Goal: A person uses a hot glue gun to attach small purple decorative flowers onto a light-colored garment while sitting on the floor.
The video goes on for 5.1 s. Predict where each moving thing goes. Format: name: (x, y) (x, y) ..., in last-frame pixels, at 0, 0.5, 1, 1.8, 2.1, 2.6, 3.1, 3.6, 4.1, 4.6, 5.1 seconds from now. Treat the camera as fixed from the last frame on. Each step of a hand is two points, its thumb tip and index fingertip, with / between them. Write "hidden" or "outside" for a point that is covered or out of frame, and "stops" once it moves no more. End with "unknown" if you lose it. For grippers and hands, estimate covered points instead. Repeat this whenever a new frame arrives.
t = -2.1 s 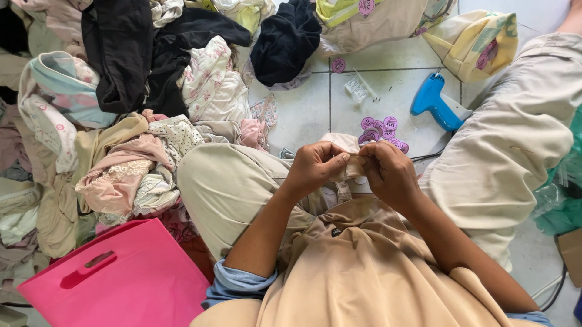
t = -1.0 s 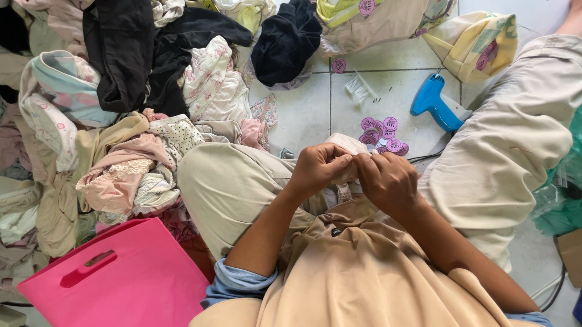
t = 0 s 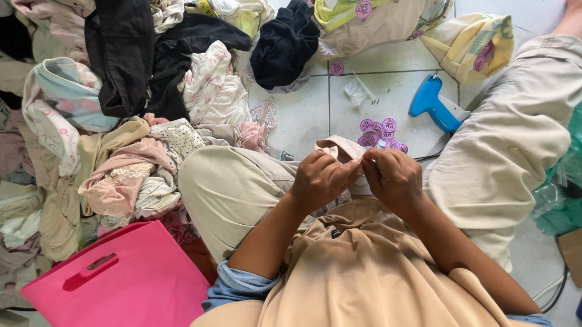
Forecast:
light beige garment: (342, 152) (342, 153) (341, 152) (341, 153) (350, 172) (347, 157) stops
right hand: (362, 157)/(365, 157) (362, 157)/(362, 157) (362, 159)/(364, 158) (367, 157)/(366, 158) (369, 160)/(366, 160) (366, 165)/(364, 162) (366, 166)/(363, 160) (364, 166)/(360, 161) (365, 166)/(363, 162) (365, 161)/(358, 160) (356, 170)/(363, 160)

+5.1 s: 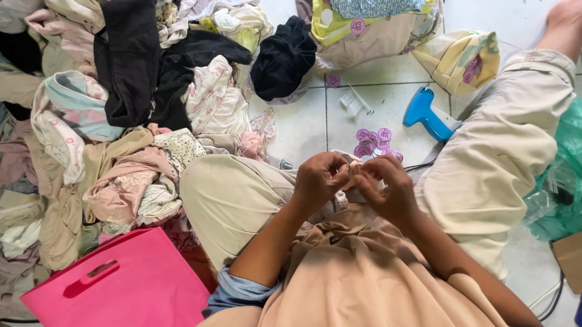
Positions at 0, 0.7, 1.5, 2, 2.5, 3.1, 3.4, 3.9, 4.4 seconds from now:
left hand: (345, 167)/(345, 167) (352, 169)/(353, 169) (353, 169)/(357, 170) (350, 169)/(352, 169) (351, 174)/(350, 174) (354, 169)/(354, 169) stops
right hand: (355, 177)/(361, 167) (355, 167)/(355, 164) (362, 163)/(358, 167) (358, 166)/(364, 155) (355, 171)/(356, 166) (363, 169)/(356, 170) (364, 166)/(361, 164) stops

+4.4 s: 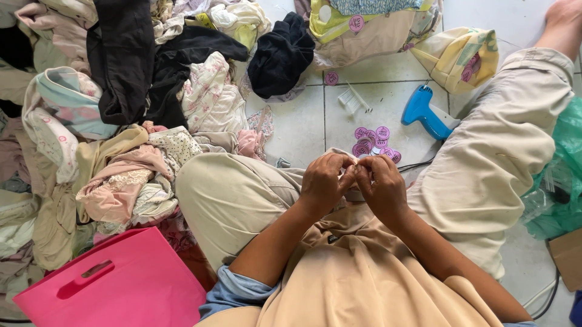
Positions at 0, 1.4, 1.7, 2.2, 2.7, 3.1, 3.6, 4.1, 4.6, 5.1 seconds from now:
right hand: (360, 164)/(360, 164) (357, 168)/(357, 164) (354, 168)/(357, 167) (358, 174)/(358, 175) (359, 172)/(357, 172) (357, 172)/(355, 166) (357, 170)/(355, 165) (362, 167)/(360, 164) (362, 165)/(365, 162) (364, 166)/(367, 166)

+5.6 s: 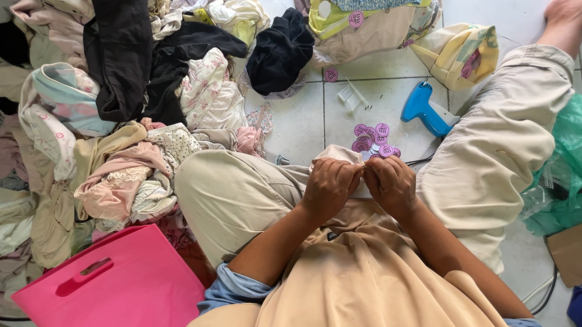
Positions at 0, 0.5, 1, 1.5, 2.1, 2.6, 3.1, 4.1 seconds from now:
left hand: (364, 166)/(358, 165) (365, 170)/(360, 168) (367, 174)/(364, 170) (361, 165)/(363, 163) (357, 171)/(356, 168) (359, 168)/(359, 163) (351, 160)/(348, 161) (348, 170)/(349, 173)
right hand: (366, 165)/(367, 161) (367, 165)/(369, 163) (370, 164)/(368, 162) (368, 167)/(366, 165) (365, 167)/(361, 171) (365, 170)/(360, 168) (350, 170)/(356, 157) (353, 164)/(355, 161)

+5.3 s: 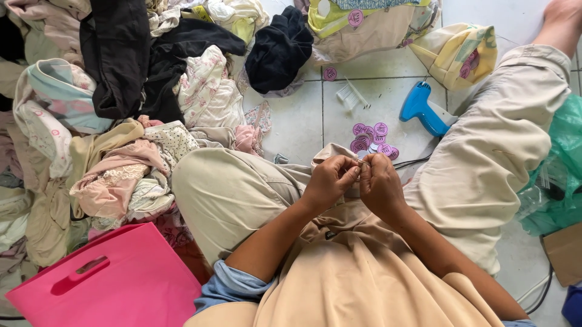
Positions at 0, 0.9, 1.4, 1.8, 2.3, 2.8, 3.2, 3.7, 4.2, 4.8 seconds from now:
left hand: (360, 168)/(357, 170) (348, 172)/(350, 172) (352, 163)/(354, 168) (357, 166)/(357, 164) (355, 164)/(358, 170) (355, 162)/(358, 169) (357, 163)/(360, 169) (357, 168)/(352, 166) (354, 173)/(354, 177) (352, 168)/(356, 175)
right hand: (363, 165)/(362, 164) (353, 168)/(357, 165) (362, 167)/(357, 170) (359, 167)/(356, 171) (361, 167)/(359, 173) (359, 169)/(361, 166) (363, 165)/(361, 163) (358, 168)/(363, 166) (354, 173)/(362, 172) (362, 170)/(362, 167)

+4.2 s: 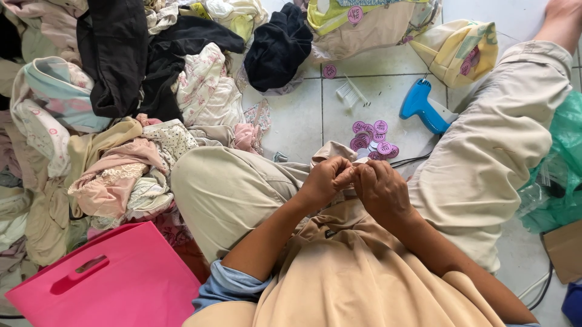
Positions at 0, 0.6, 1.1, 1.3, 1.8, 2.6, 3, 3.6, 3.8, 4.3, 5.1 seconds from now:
right hand: (352, 171)/(361, 169) (360, 168)/(361, 165) (358, 167)/(360, 165) (358, 168)/(362, 165) (352, 171)/(360, 171) (361, 171)/(363, 169) (364, 163)/(363, 162) (364, 168)/(362, 166) (367, 167)/(362, 167) (354, 169)/(360, 171) (366, 168)/(360, 156)

